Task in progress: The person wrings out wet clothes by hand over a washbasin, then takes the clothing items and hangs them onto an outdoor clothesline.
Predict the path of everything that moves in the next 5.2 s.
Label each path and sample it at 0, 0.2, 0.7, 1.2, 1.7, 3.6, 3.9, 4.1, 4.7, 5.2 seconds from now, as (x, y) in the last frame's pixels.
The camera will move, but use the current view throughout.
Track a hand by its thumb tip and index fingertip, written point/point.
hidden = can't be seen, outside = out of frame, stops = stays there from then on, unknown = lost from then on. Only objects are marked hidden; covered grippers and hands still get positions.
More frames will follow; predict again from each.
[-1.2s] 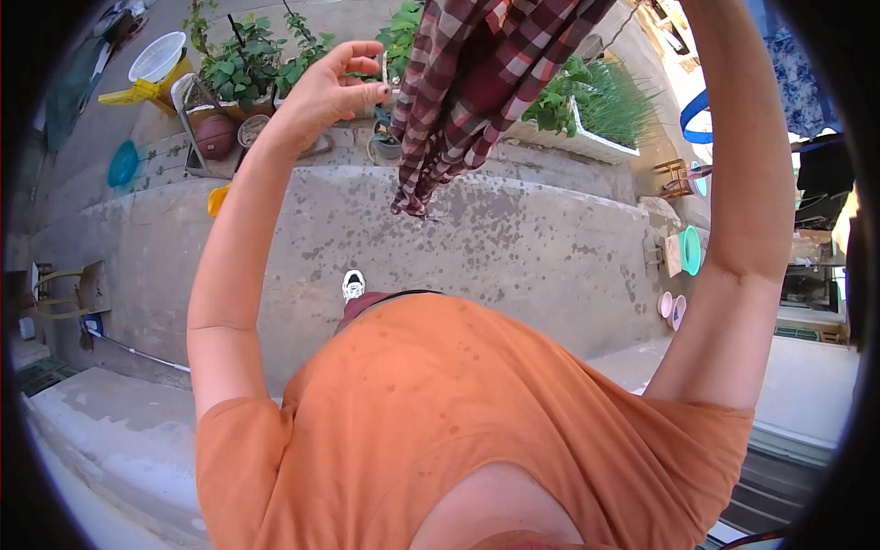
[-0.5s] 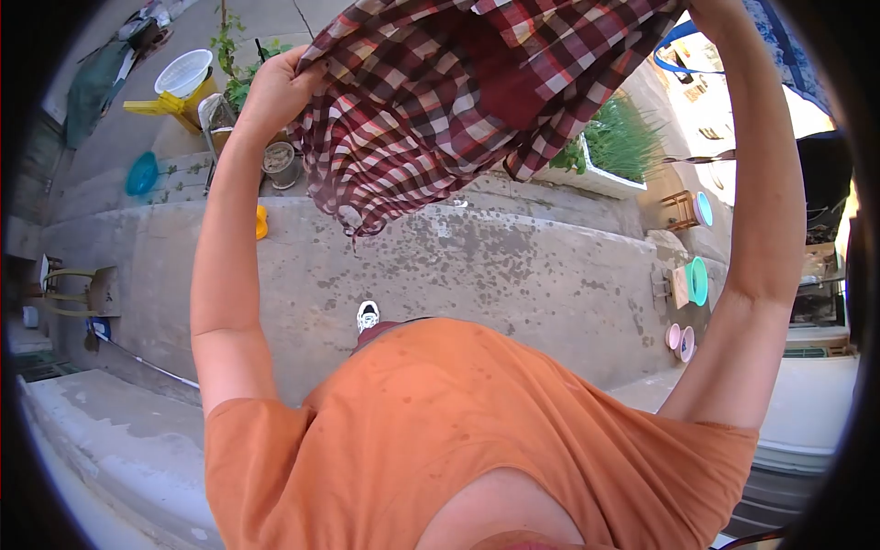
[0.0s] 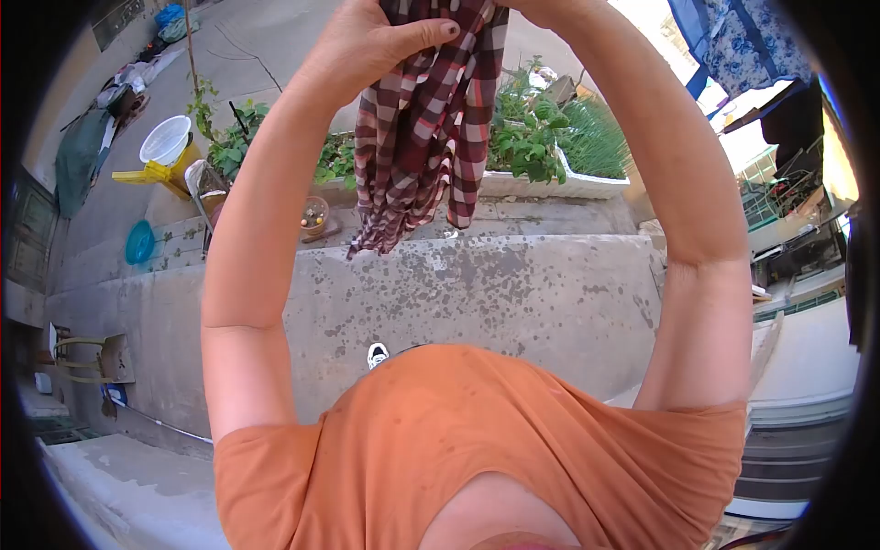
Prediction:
maroon and white plaid apron: (420, 117) (423, 109) (414, 106) (401, 118) hidden hidden hidden hidden hidden hidden

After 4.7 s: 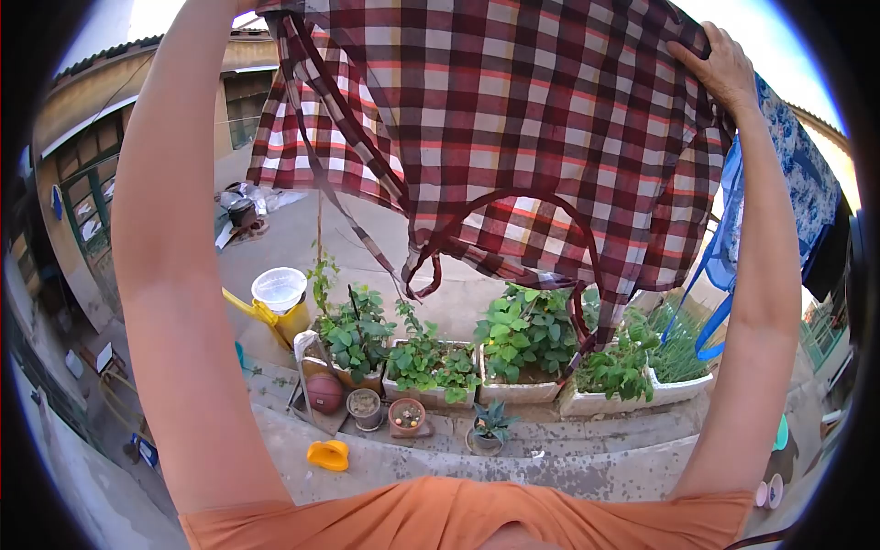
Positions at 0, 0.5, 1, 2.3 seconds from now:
maroon and white plaid apron: (502, 131) (494, 121) (485, 135) (476, 127)
left hand: outside outside outside (189, 23)/(181, 20)
right hand: (675, 47)/(704, 29) (671, 42)/(701, 16) (676, 46)/(707, 21) (747, 31)/(761, 28)

